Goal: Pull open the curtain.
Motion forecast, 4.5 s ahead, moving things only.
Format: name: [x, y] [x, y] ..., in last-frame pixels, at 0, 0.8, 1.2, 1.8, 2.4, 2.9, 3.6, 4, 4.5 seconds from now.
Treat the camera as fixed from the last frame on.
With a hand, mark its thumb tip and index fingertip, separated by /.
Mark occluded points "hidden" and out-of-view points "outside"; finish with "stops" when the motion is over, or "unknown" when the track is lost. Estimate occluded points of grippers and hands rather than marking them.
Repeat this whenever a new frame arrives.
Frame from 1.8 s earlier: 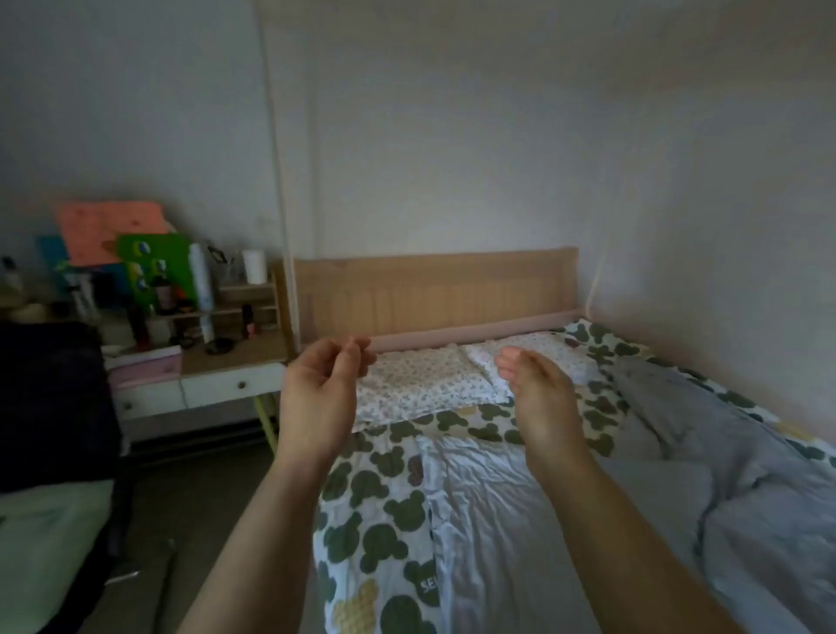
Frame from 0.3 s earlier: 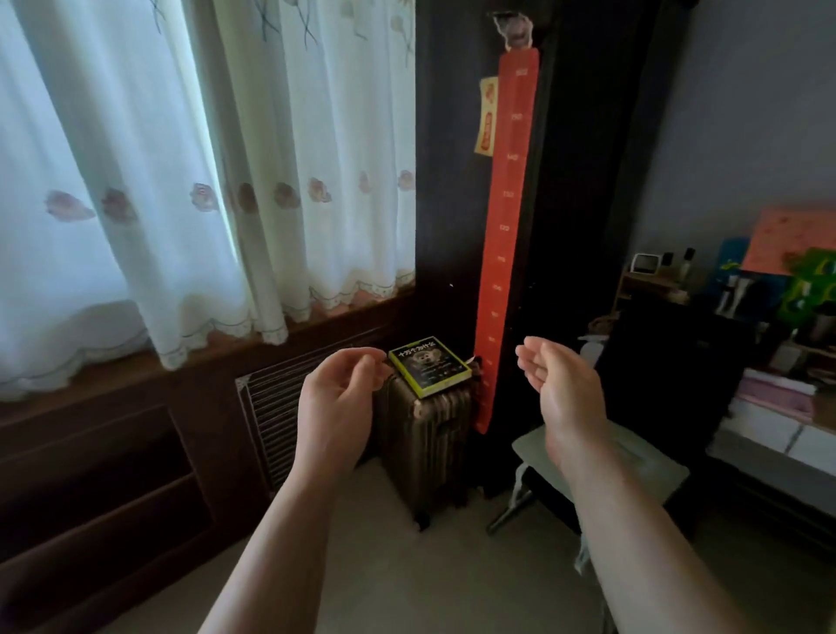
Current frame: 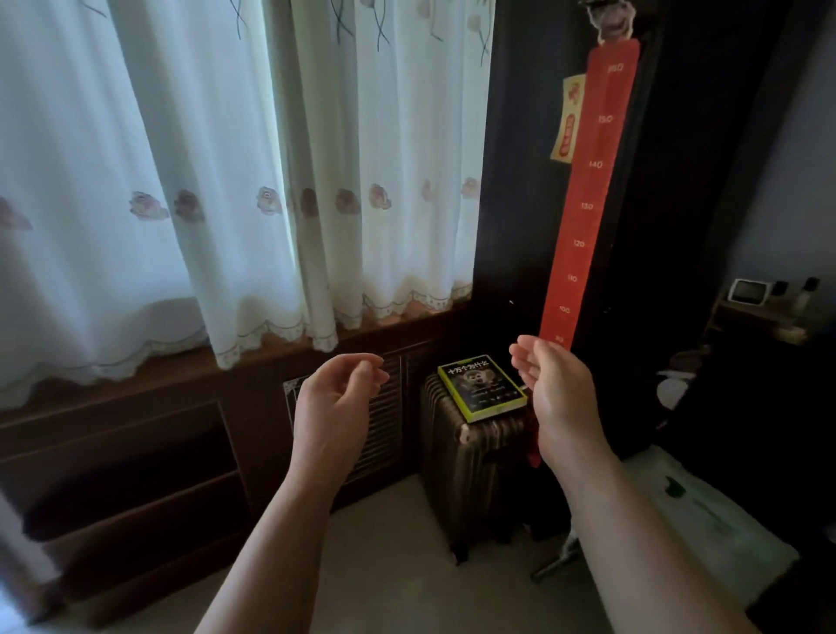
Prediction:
white floral curtain panel: [144, 190] [144, 190] [144, 190] [144, 190] [144, 190] [122, 103] [47, 106] [45, 100] [19, 95]
left hand: [364, 363]/[386, 361] [321, 264]/[334, 260] [265, 234]/[277, 230] [240, 200]/[250, 197] [217, 153]/[192, 135] [161, 137]/[154, 138] [73, 123]/[62, 133] [96, 125]/[83, 118] [36, 120]/[24, 123]
right hand: [539, 343]/[515, 337] [420, 249]/[407, 247] [360, 228]/[349, 226] [312, 198]/[303, 198] [275, 153]/[277, 149] [260, 157]/[272, 155] [129, 154]/[129, 158] [173, 145]/[219, 143] [87, 114]/[113, 109]

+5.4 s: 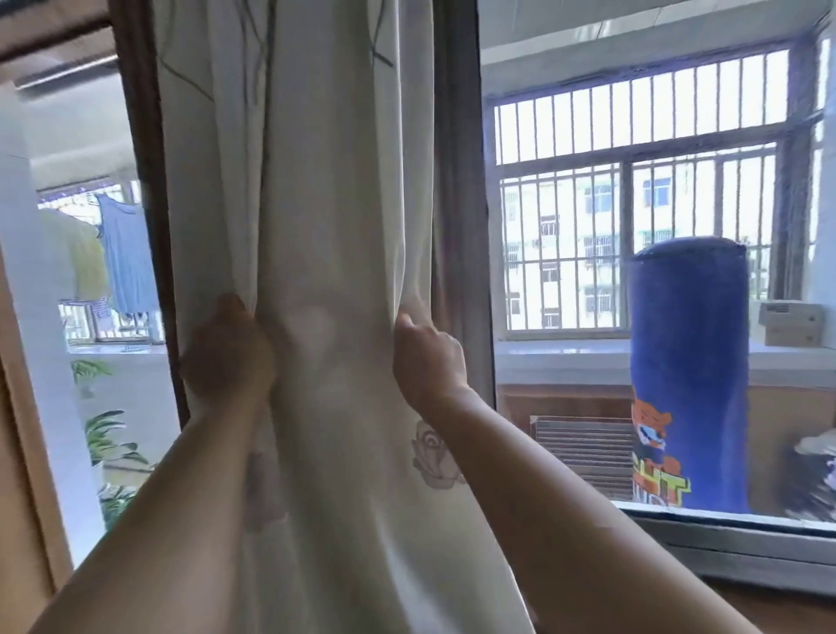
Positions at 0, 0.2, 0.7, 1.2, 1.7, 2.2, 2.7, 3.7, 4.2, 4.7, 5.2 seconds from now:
white floral curtain panel: [320, 294] [276, 301] [191, 302] [179, 358] [179, 358] hidden hidden hidden hidden hidden hidden
left hand: [252, 313]/[234, 312] [218, 316]/[204, 312] [140, 311]/[120, 317] [279, 275]/[191, 245] [484, 258]/[411, 217] [828, 260]/[686, 210] outside outside outside outside outside
right hand: [421, 341]/[405, 317] [382, 341]/[373, 312] [263, 338]/[263, 305] [368, 306]/[382, 281] [588, 281]/[600, 259] outside unknown

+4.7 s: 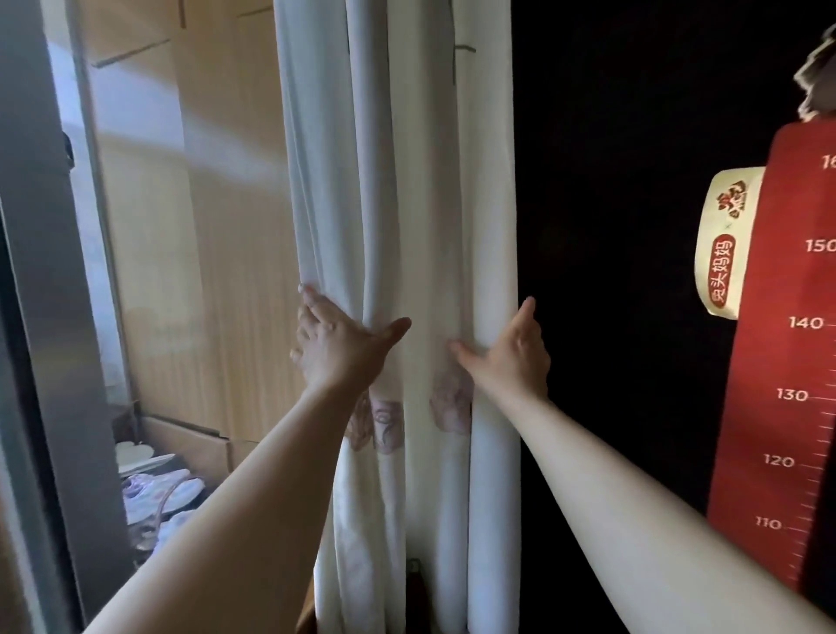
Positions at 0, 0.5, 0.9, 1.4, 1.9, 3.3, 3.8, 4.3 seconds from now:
white floral curtain panel: [411, 294] [412, 280] [413, 274] [416, 265] [410, 257] [442, 241] [440, 237] [447, 264]
left hand: [404, 316]/[299, 287] [368, 306]/[367, 322] [365, 317]/[367, 323] [379, 288]/[360, 238] [368, 290]/[373, 240] [407, 286]/[416, 248] [437, 292]/[408, 248] [407, 266]/[383, 221]
right hand: [448, 343]/[532, 300] [458, 322]/[462, 318] [462, 318]/[451, 312] [456, 280]/[459, 233] [448, 284]/[436, 241] [462, 281]/[466, 258] [457, 263]/[471, 231] [469, 250]/[460, 233]

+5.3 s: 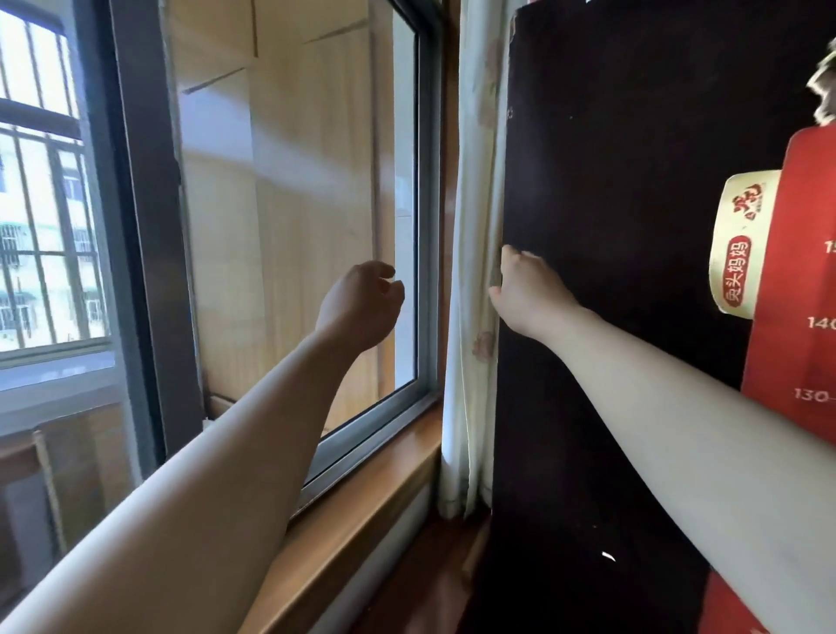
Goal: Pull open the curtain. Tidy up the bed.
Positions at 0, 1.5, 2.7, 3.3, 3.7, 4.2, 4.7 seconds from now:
left hand: [396, 278]/[389, 264] outside unknown

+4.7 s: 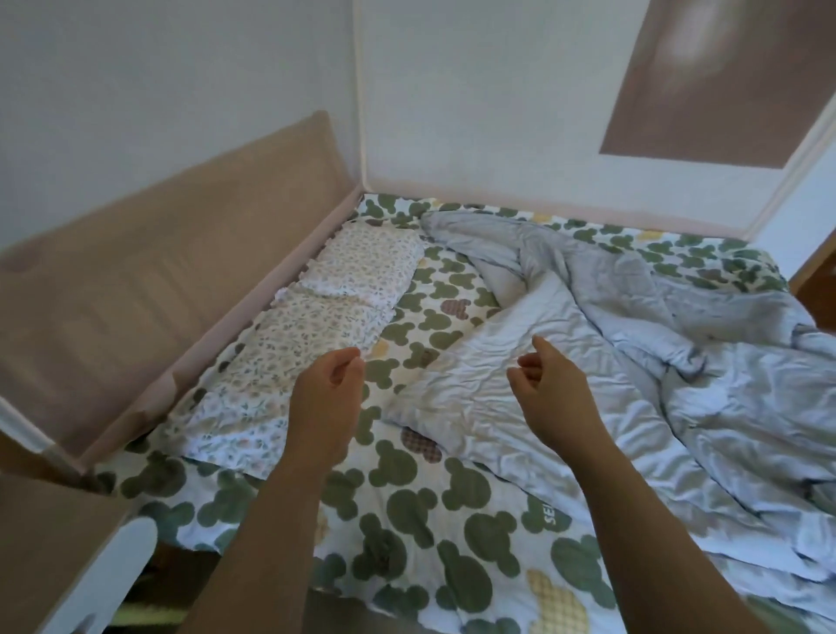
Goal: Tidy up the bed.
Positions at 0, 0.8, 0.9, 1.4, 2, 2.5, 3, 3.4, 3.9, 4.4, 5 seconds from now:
light gray quilt: [640, 373] [640, 373] [640, 373] [640, 373] [512, 386] [497, 387] [484, 407] [478, 421] [463, 441] [460, 452] [445, 445]
left hand: [355, 355]/[355, 342] [390, 323]/[393, 320] [395, 327]/[398, 326] [398, 364]/[399, 364] [407, 400]/[403, 393] [376, 425]/[373, 419] [346, 462]/[339, 453] [363, 454]/[364, 427] [310, 502]/[317, 471] [350, 466]/[335, 459] [304, 506]/[293, 500]
right hand: [511, 363]/[535, 328] [472, 356]/[489, 346] [471, 359]/[483, 354] [448, 397]/[456, 395] [436, 425]/[438, 416] [414, 440]/[412, 447] [378, 486]/[384, 481] [420, 492]/[418, 484] [370, 544]/[372, 546] [377, 502]/[394, 498] [364, 494]/[362, 480]

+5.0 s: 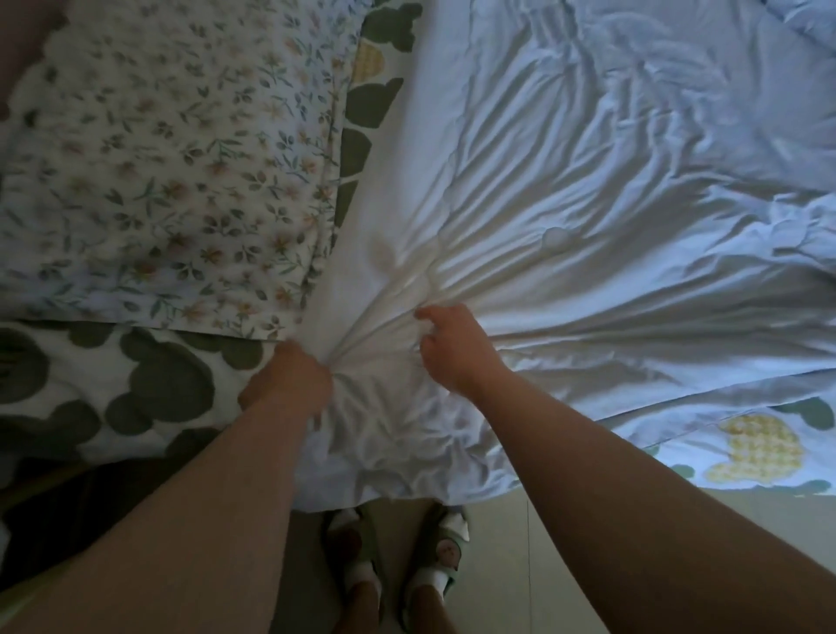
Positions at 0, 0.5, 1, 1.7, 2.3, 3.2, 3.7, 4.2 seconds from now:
light gray quilt: [588, 222] [531, 213] [491, 206] [473, 229] [501, 260] [552, 278] [560, 288] [573, 299]
left hand: [317, 368]/[291, 358] [318, 313]/[309, 321] [300, 328]/[291, 334] [328, 386]/[273, 380] [297, 427]/[278, 407] [487, 489]/[475, 443] [467, 433]/[472, 419] [498, 453]/[488, 451]
right hand: [430, 335]/[415, 308] [349, 249]/[347, 249] [359, 208]/[359, 199] [376, 317]/[382, 295] [426, 393]/[429, 394] [601, 498]/[599, 441] [652, 430]/[632, 413] [622, 462]/[606, 460]

